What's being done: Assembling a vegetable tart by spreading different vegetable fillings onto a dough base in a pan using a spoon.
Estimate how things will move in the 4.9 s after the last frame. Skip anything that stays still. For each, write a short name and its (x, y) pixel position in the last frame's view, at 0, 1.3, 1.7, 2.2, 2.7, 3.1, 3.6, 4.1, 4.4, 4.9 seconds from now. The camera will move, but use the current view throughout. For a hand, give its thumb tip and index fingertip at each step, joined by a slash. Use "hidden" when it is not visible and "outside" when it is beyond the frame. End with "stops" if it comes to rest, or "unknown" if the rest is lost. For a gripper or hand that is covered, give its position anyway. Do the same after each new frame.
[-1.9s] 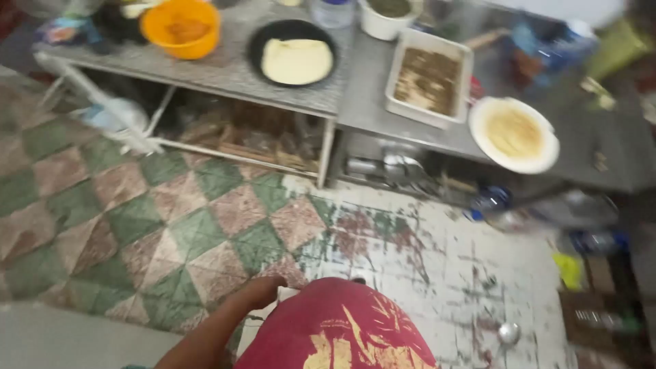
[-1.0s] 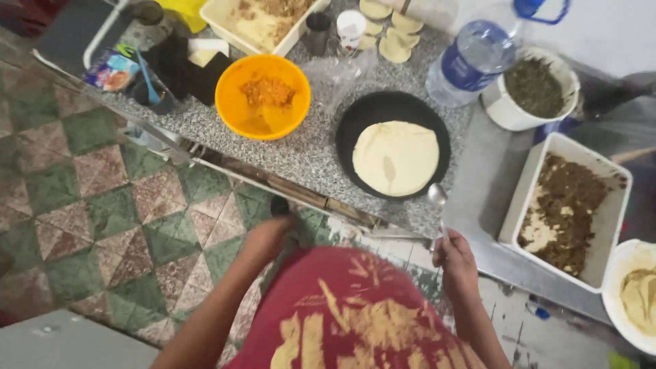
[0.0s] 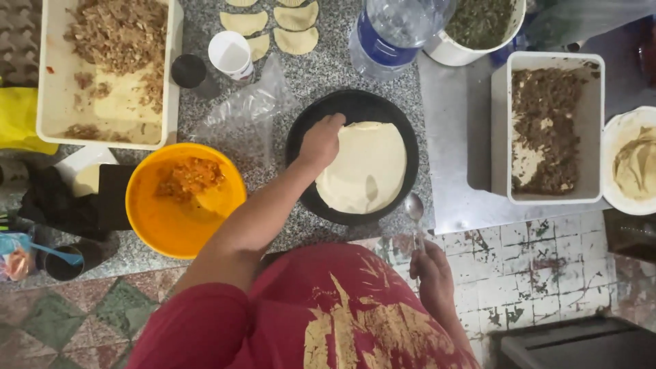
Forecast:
metal spoon: (417, 219) (192, 171) (179, 196) (193, 204) (240, 194) (401, 190) (384, 168) (373, 149) (391, 158) (364, 141)
orange plastic bowl: (186, 200) (200, 191) (193, 185) (189, 185) (195, 186) stops
left hand: (329, 134)/(341, 126) (146, 219)/(138, 208) (146, 222)/(138, 211) (151, 232)/(132, 213) (166, 238)/(141, 226) (321, 170)/(327, 151) (343, 120)/(343, 117) stops
right hand: (417, 257)/(410, 257) (208, 194)/(206, 180) (188, 208)/(192, 197) (209, 209)/(201, 202) (266, 205)/(253, 194) (411, 213)/(407, 198) (393, 192)/(388, 175) (386, 170)/(379, 155) (402, 179)/(397, 169) (385, 164)/(377, 154)

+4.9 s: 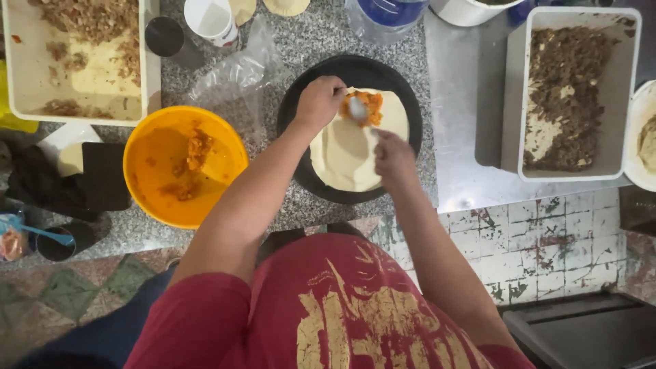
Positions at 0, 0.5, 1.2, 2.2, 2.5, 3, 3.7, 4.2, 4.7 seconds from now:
metal spoon: (364, 117) (376, 116) (371, 120) (386, 112) (387, 108) (381, 110) (360, 128) (347, 142) (197, 137)
orange plastic bowl: (186, 166) (186, 166) (186, 166) (186, 166) (186, 166) (186, 166) (186, 166) (186, 166) (199, 161)
left hand: (345, 89)/(345, 88) (342, 91)/(344, 87) (355, 77)/(352, 86) (356, 77)/(358, 85) (357, 75)/(358, 83) (358, 76)/(358, 86) (329, 117)/(328, 100) (254, 149)/(254, 131) (132, 185)/(133, 177)
right hand: (386, 142)/(378, 131) (393, 143)/(386, 131) (384, 140)/(378, 132) (401, 144)/(396, 125) (405, 140)/(395, 122) (403, 145)/(393, 122) (378, 150)/(372, 138) (362, 168)/(359, 154) (218, 153)/(216, 150)

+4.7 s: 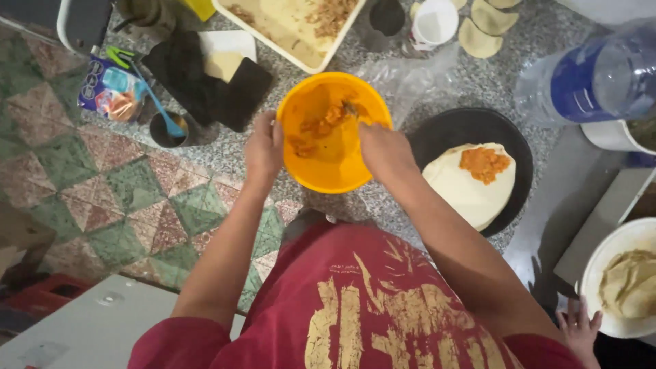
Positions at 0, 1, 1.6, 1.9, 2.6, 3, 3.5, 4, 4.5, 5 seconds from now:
metal spoon: (356, 115) (338, 157) (371, 119) (371, 141) (336, 174) (407, 193) (469, 178) (466, 204) (492, 185) (460, 186)
orange plastic bowl: (333, 132) (347, 135) (349, 139) (353, 142) (350, 132) (343, 127) stops
left hand: (279, 124)/(277, 115) (293, 118)/(292, 105) (304, 120)/(302, 106) (311, 128)/(310, 112) (298, 140)/(295, 127) (280, 144)/(277, 134) (434, 175)/(456, 152) (444, 160)/(439, 156) stops
right hand: (367, 139)/(360, 134) (357, 180)/(343, 162) (389, 150)/(378, 130) (387, 171)/(377, 154) (354, 184)/(345, 176) (419, 215)/(414, 197) (472, 214)/(474, 196) (476, 228)/(471, 218) (499, 208)/(492, 195) (462, 210)/(455, 198)

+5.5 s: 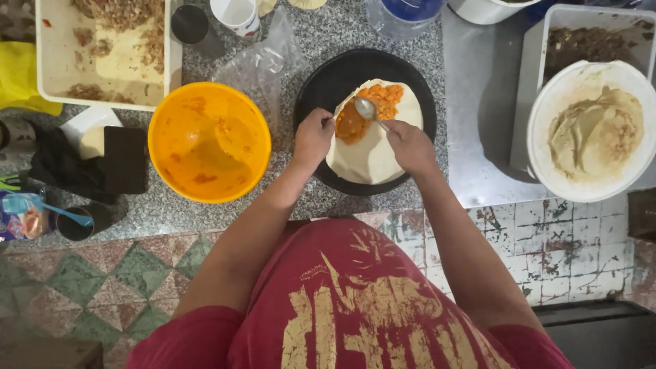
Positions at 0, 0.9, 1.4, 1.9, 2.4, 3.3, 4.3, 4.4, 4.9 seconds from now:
metal spoon: (374, 117) (394, 112) (396, 107) (398, 114) (361, 151) (365, 151) (219, 136) stops
left hand: (333, 120)/(331, 117) (339, 121)/(335, 118) (335, 121)/(335, 117) (356, 94)/(358, 80) (338, 112)/(330, 103) (324, 144)/(322, 135) (328, 196)/(339, 181) (353, 146)/(363, 134) (379, 65)/(385, 61)
right hand: (393, 129)/(386, 121) (411, 129)/(405, 120) (413, 129)/(406, 119) (416, 135)/(408, 125) (378, 172)/(373, 169) (381, 173)/(373, 162) (381, 147)/(380, 132) (406, 122)/(407, 107) (407, 78)/(397, 78)

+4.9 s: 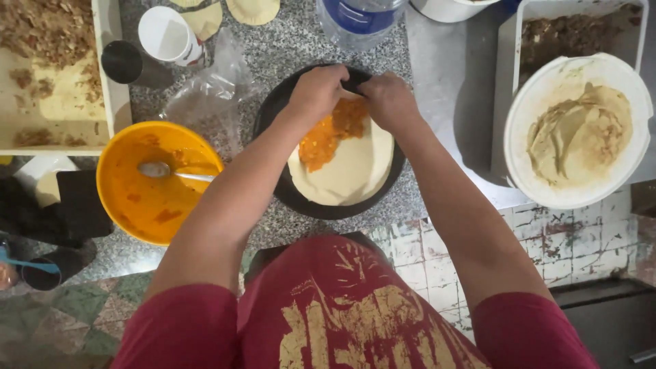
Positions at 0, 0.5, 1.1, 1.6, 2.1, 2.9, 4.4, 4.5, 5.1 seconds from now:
round black pan: (330, 141) (330, 141) (330, 141) (330, 141) (330, 141) (330, 141) (333, 140) (334, 141) (345, 148)
round dough sheet: (341, 151) (342, 152) (344, 151) (344, 153) (347, 154) (349, 155) (348, 157) (344, 152) (360, 152)
left hand: (338, 84)/(345, 78) (345, 92)/(349, 81) (351, 100)/(361, 88) (354, 100)/(362, 96) (374, 105)/(383, 101) (369, 115)/(383, 101) (380, 103)/(391, 97) (335, 83)/(358, 65) (269, 132)/(271, 131)
right hand: (371, 94)/(361, 94) (359, 102)/(361, 105) (372, 109)/(377, 102) (375, 117)/(379, 113) (377, 119)/(385, 122) (373, 117)/(391, 112) (397, 146)/(412, 126) (401, 159)/(417, 138) (409, 117)/(408, 101)

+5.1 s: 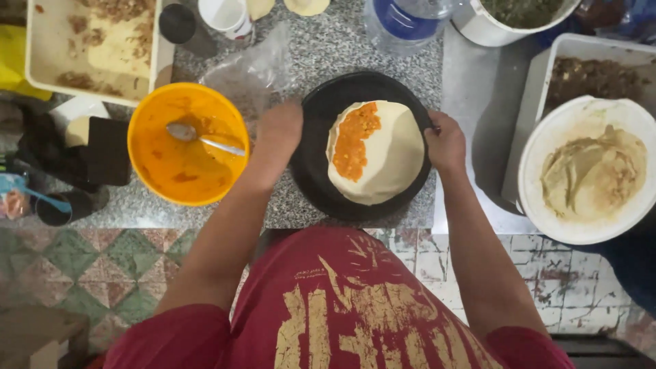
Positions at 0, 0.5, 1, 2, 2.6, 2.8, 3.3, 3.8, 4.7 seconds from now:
metal spoon: (203, 139) (203, 139) (203, 139) (203, 139) (183, 137) (177, 141) (194, 139) (199, 141) (182, 166)
orange plastic bowl: (189, 144) (189, 144) (189, 144) (189, 144) (189, 144) (185, 144) (137, 161) (153, 159) (170, 163)
round dough sheet: (375, 153) (371, 151) (372, 150) (372, 146) (362, 152) stops
left hand: (294, 118)/(295, 117) (352, 115)/(347, 105) (346, 108)/(353, 108) (326, 181)/(322, 153) (129, 169)/(112, 159) (133, 162)/(137, 151) (88, 163)/(89, 143) (101, 154)/(105, 136) (113, 149)/(123, 132)
right hand: (428, 128)/(429, 114) (385, 108)/(383, 93) (387, 104)/(379, 95) (345, 192)/(349, 183) (201, 157)/(197, 140) (190, 144)/(202, 150) (213, 143)/(212, 146) (227, 158)/(209, 148) (202, 177)/(189, 170)

